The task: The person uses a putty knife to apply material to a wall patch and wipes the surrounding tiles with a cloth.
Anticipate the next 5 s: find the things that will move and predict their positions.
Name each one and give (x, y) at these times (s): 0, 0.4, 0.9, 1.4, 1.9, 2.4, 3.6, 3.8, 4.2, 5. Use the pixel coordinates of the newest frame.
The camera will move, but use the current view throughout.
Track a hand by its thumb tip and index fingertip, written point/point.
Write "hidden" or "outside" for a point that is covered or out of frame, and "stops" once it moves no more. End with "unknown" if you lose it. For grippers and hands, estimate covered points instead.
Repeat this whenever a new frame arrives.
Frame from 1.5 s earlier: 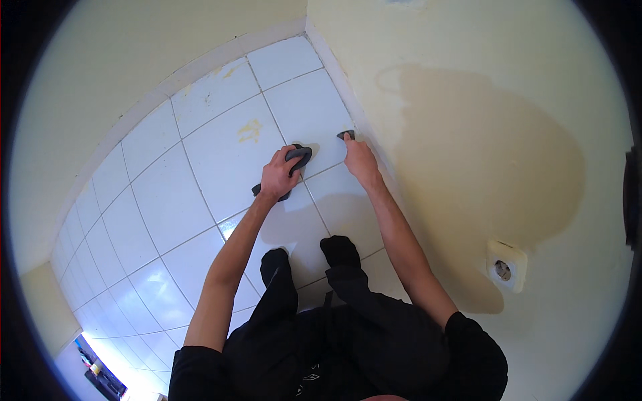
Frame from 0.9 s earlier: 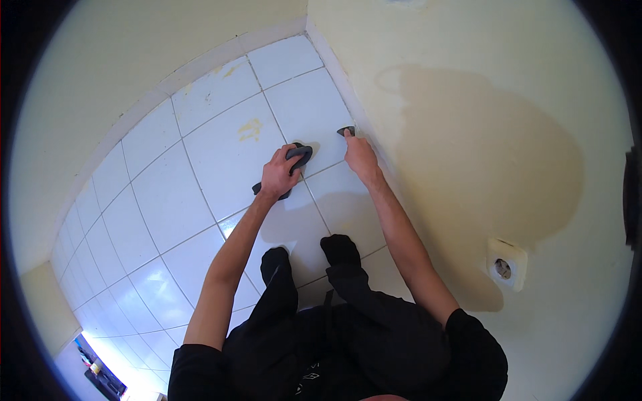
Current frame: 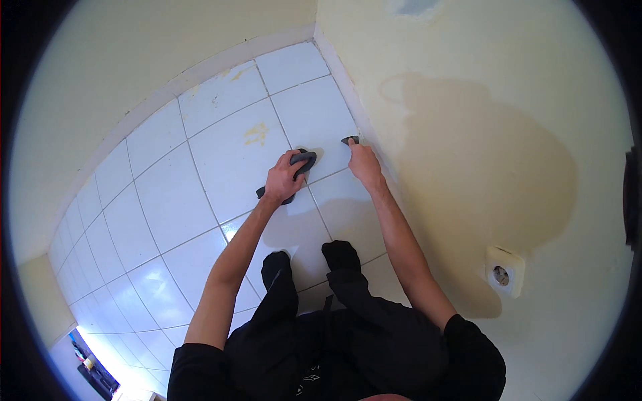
dark grey cloth: (300, 164) (298, 162) (280, 185) (261, 205) (258, 196) (315, 119) (341, 115) (349, 139) (346, 177) (328, 173)
putty knife: (352, 142) (349, 136) (307, 181) (298, 204) (309, 194) (316, 224) (342, 222) (343, 221) (343, 208) (343, 211)
left hand: (300, 175)/(305, 161) (299, 174)/(303, 159) (279, 169)/(292, 161) (259, 193)/(275, 188) (258, 185)/(271, 178) (319, 129)/(323, 116) (343, 125)/(344, 120) (352, 147)/(352, 144) (356, 185)/(373, 178) (336, 166)/(345, 152)
right hand: (354, 152)/(352, 140) (353, 149)/(350, 134) (318, 188)/(313, 193) (307, 207)/(315, 216) (329, 207)/(317, 190) (335, 235)/(323, 222) (358, 234)/(349, 220) (359, 232)/(349, 218) (357, 222)/(350, 208) (358, 222)/(350, 210)

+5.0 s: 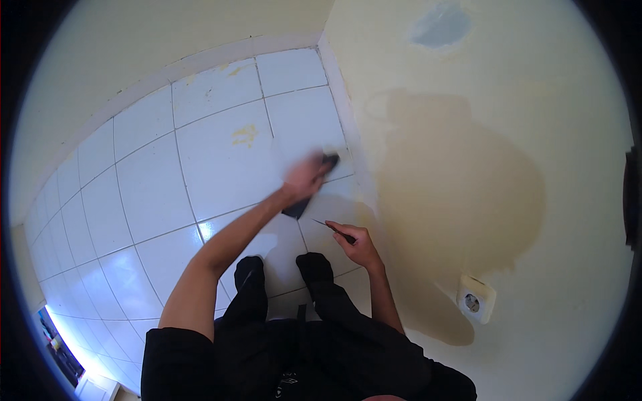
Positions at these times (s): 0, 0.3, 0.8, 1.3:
dark grey cloth: (311, 183) (297, 136) (317, 163) (298, 171)
putty knife: (322, 224) (323, 223) (317, 227) (329, 201)
left hand: (319, 177)/(331, 165) (303, 118)/(306, 107) (336, 177)/(341, 174) (305, 181)/(317, 169)
right hand: (336, 237)/(329, 223) (337, 234)/(331, 221) (329, 236)/(324, 223) (338, 216)/(333, 199)

